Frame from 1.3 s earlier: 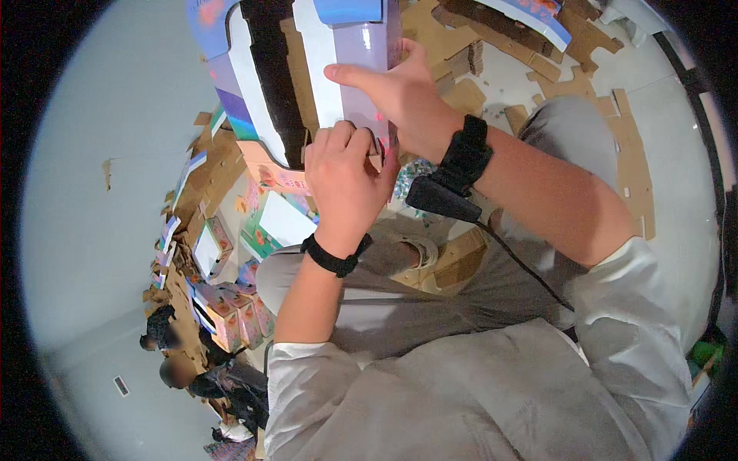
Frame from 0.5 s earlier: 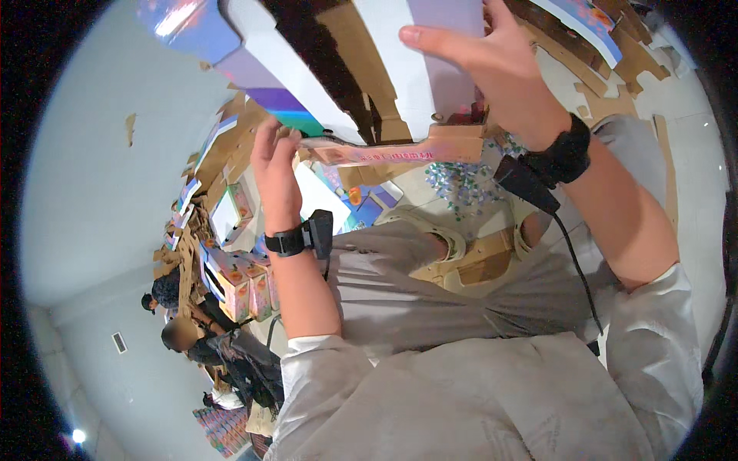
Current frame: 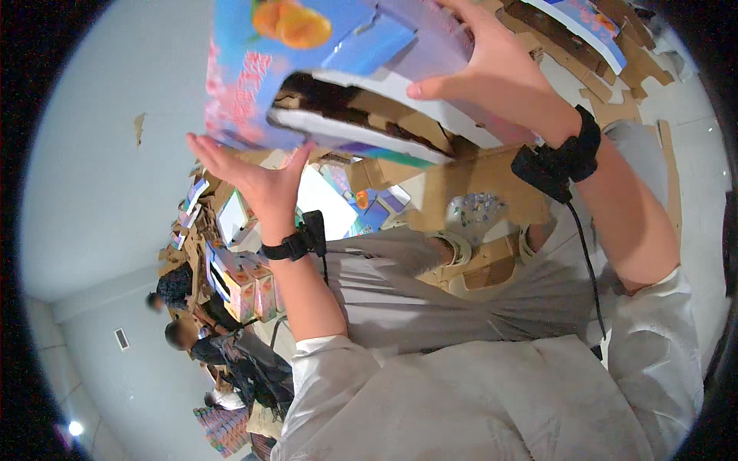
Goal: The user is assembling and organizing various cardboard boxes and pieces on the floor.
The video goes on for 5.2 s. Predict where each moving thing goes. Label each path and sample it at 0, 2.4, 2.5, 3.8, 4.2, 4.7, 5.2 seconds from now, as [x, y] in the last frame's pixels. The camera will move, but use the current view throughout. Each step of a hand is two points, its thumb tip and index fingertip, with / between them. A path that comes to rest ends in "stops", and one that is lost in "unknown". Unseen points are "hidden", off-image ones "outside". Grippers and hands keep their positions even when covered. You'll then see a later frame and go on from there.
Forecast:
peach-print cardboard box: [357, 92] [366, 95] [371, 95] [422, 91] [419, 80] [410, 69] [417, 79]
left hand: [310, 142]/[194, 144] [375, 136]/[309, 108] [361, 157]/[328, 117] [290, 137]/[263, 125] [296, 138]/[283, 122] [305, 141]/[299, 125] [318, 137]/[317, 125]
right hand: [419, 85]/outside [423, 69]/[444, 12] [429, 57]/outside [490, 119]/[492, 109] [467, 114]/[451, 111] [443, 100]/[429, 98] [504, 107]/[498, 96]

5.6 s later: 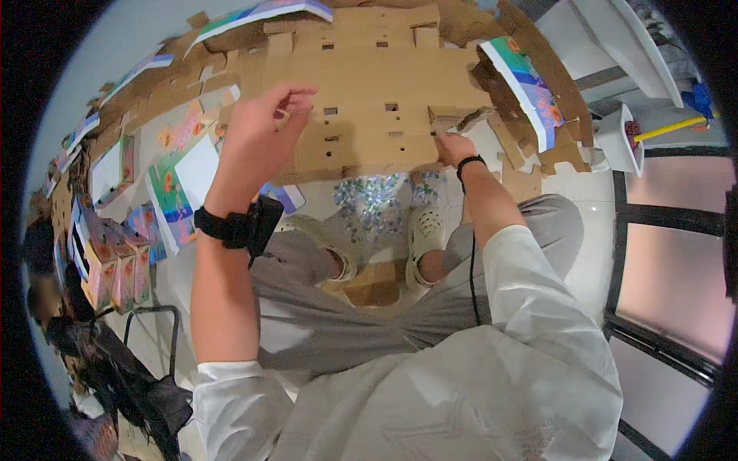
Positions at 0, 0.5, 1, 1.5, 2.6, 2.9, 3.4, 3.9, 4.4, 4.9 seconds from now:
peach-print cardboard box: [363, 83] [359, 87] [350, 73] stops
stack of three peach-print boxes: [110, 262] [110, 262] [110, 262] [110, 262] [110, 262] [110, 262] [121, 271] [145, 264] [191, 254] [206, 250]
left hand: [306, 106]/[309, 92] [229, 81]/[235, 69] [257, 75]/[263, 59] [239, 58]/[247, 46] [149, 297]/[162, 293] [137, 293]/[146, 287] [138, 292]/[144, 283] [180, 307]/[182, 298] [225, 319]/[229, 304] [239, 328]/[242, 315]
right hand: [444, 152]/[442, 140] [442, 151]/[436, 135] [439, 148]/[437, 131] [351, 146]/[345, 126] [596, 251]/[593, 240] [622, 298]/[625, 289] [615, 356]/[621, 332] [593, 337]/[592, 320] [568, 339]/[566, 331] [553, 301]/[549, 296]

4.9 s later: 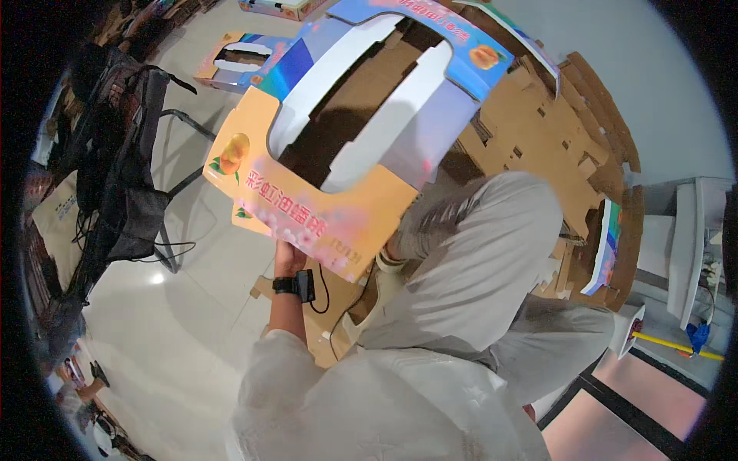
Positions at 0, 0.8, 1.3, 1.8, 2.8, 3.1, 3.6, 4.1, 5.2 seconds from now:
stack of three peach-print boxes: [346, 136] [372, 130] stops
peach-print cardboard box: [242, 61] [242, 61] [242, 61] [242, 61] [250, 58] [314, 23] [301, 189] [325, 269] [608, 338]
left hand: [285, 223]/[296, 215] [284, 205]/[268, 195] [334, 200]/[347, 169] [267, 108]/[257, 102] [266, 65]/[245, 59] [289, 115]/[278, 65] [261, 270]/[275, 241] [270, 364]/[252, 306] [533, 336]/[552, 282]
right hand: [519, 396]/[516, 392] [530, 404]/[520, 401] [528, 420]/[519, 418] [533, 422]/[524, 423] [566, 423]/[558, 426] [547, 401]/[541, 401] [574, 352]/[574, 343] [576, 350]/[576, 340] [564, 378]/[594, 344]

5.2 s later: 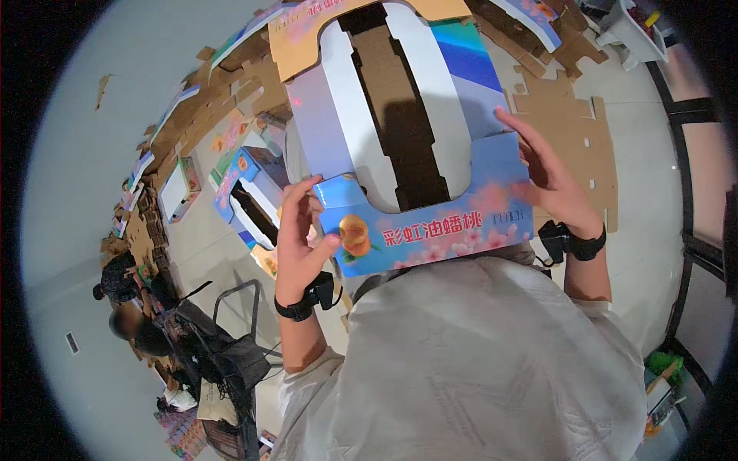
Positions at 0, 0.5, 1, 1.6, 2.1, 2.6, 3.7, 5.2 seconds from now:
peach-print cardboard box: [398, 133] [385, 138] [373, 135] [387, 133] [318, 164] [201, 33] [309, 140] [318, 179]
left hand: [342, 232]/[317, 180] [338, 252]/[323, 214] [336, 249]/[319, 234] [344, 279]/[320, 274] [104, 227]/[86, 247] unknown
right hand: [511, 190]/[503, 111] [510, 229]/[494, 150] [507, 199]/[488, 154] [508, 221]/[512, 196] unknown

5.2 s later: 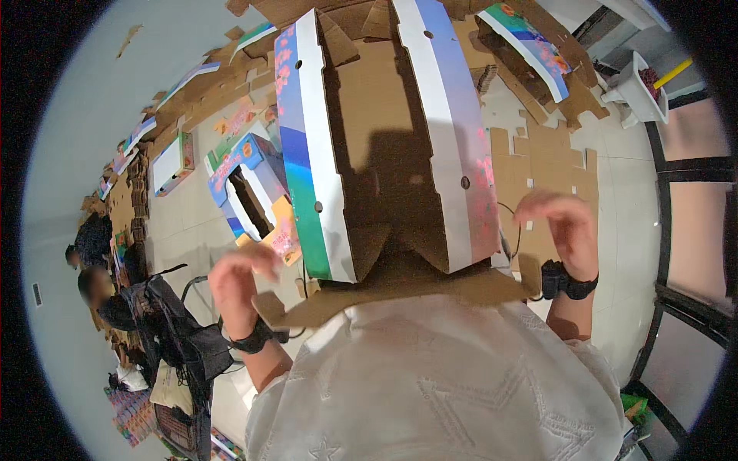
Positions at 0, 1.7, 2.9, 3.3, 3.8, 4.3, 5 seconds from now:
peach-print cardboard box: [386, 161] [391, 168] [403, 68] [396, 47] [389, 11] [392, 64] [399, 47]
left hand: [224, 304]/[264, 272] [233, 247]/[231, 219] [240, 210]/[242, 196] [318, 197]/[278, 168] [315, 214]/[276, 165] [302, 201]/[302, 180] [298, 205]/[301, 185]
right hand: [574, 243]/[530, 214] [581, 198]/[559, 161] [471, 81]/[456, 74] [411, 48]/[403, 42] [402, 22]/[396, 18] [414, 93]/[408, 89] [399, 71]/[393, 67]

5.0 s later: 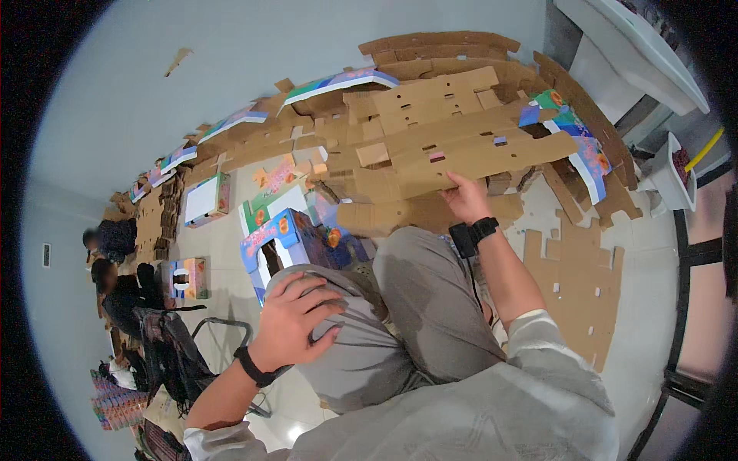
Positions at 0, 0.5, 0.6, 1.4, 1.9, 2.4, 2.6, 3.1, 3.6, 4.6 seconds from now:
peach-print cardboard box: [450, 146] [438, 111] [434, 97] [421, 100] [428, 158] [433, 159] [433, 160] [426, 130] [420, 145] [416, 155]
left hand: [333, 329]/[339, 312] [331, 330]/[336, 312] [330, 330]/[336, 312] [328, 331]/[334, 313] [326, 333]/[330, 316] [323, 333]/[327, 317] [322, 333]/[326, 317] [320, 334]/[324, 318] [321, 335]/[325, 319] [287, 293]/[293, 275]
right hand: [447, 174]/[442, 167] [423, 129]/[420, 115] [424, 109]/[419, 96] [405, 114]/[404, 96] [449, 178]/[437, 173] [459, 192]/[450, 188] [455, 193]/[448, 188] [458, 144]/[449, 140] [415, 176]/[407, 170] [502, 152]/[492, 156]

